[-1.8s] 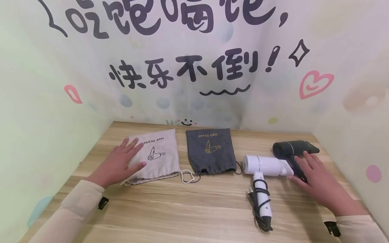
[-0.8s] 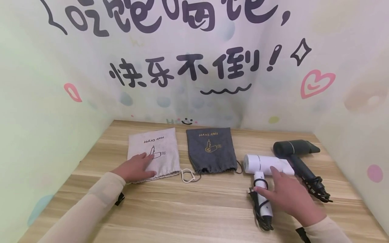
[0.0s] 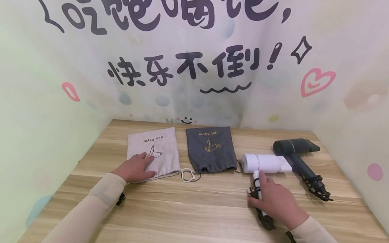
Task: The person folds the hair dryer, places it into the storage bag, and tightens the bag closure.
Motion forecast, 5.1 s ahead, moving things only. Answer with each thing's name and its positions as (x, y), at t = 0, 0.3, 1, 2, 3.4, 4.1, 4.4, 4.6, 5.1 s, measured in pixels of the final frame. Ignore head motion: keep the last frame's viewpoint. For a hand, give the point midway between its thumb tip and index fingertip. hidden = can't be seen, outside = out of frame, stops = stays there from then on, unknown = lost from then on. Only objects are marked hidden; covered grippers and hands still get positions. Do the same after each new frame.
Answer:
white folding hair dryer: (261, 174) (261, 172) (261, 167) (262, 163) (249, 151) (241, 149) (230, 148) (225, 147) (218, 148)
left hand: (155, 166) (155, 165) (155, 165) (154, 165) (151, 156) (176, 148) (201, 151) (212, 154) (220, 154)
right hand: (255, 186) (260, 185) (268, 180) (275, 174) (270, 161) (261, 158) (251, 156) (246, 155) (238, 155)

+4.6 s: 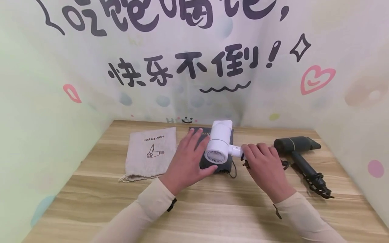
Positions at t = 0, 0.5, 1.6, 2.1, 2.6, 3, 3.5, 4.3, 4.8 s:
white folding hair dryer: (226, 146) (218, 146) (213, 147) (213, 148) (212, 148) (212, 150) (213, 152) (214, 157) (216, 162)
left hand: (212, 153) (220, 153) (213, 151) (211, 152) (210, 154) (210, 157) (211, 160) (208, 167) (209, 175)
right hand: (246, 153) (238, 154) (235, 154) (234, 155) (232, 157) (232, 157) (231, 161) (227, 169) (225, 171)

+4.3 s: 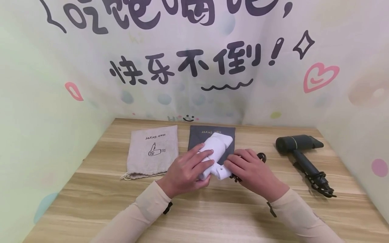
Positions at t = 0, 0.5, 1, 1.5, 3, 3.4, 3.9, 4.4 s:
white folding hair dryer: (216, 156) (217, 161) (216, 158) (216, 158) (218, 156) (223, 153) (228, 151) (231, 152)
left hand: (210, 166) (210, 173) (207, 169) (204, 169) (204, 163) (190, 150) (199, 167) (199, 159)
right hand: (229, 167) (226, 170) (224, 166) (227, 171) (228, 168) (235, 166) (240, 165) (243, 166)

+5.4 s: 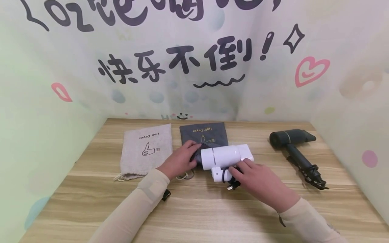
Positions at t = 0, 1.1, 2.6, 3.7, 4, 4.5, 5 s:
left hand: (198, 152) (202, 155) (206, 157) (208, 157) (208, 158) (209, 158) (210, 160)
right hand: (235, 174) (232, 179) (224, 172) (218, 169) stops

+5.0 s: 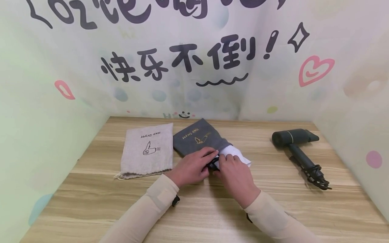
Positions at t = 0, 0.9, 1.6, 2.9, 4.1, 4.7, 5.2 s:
white folding hair dryer: (227, 154) (225, 155) (220, 163) (215, 164) stops
left hand: (212, 159) (210, 158) (204, 163) (197, 166) stops
right hand: (219, 167) (216, 170) (227, 151) (223, 160) (224, 164) stops

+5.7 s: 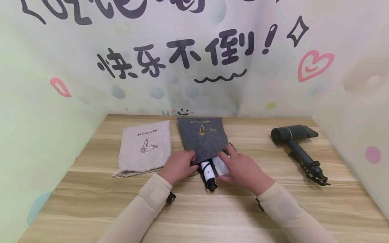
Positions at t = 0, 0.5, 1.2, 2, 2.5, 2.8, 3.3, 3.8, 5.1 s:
white folding hair dryer: (214, 162) (213, 161) (214, 159) (214, 158) (215, 152) (216, 153) (216, 154) (215, 153) (208, 158)
dark gray drawstring bag: (203, 138) (203, 137) (205, 137) (205, 136) (208, 131) (208, 132) (209, 132) (208, 132) (200, 136)
left hand: (195, 164) (191, 164) (194, 162) (193, 160) (189, 160) (196, 158) (194, 156) (193, 157) (192, 163)
right hand: (218, 166) (220, 164) (221, 162) (221, 161) (224, 157) (224, 157) (224, 157) (223, 156) (219, 157)

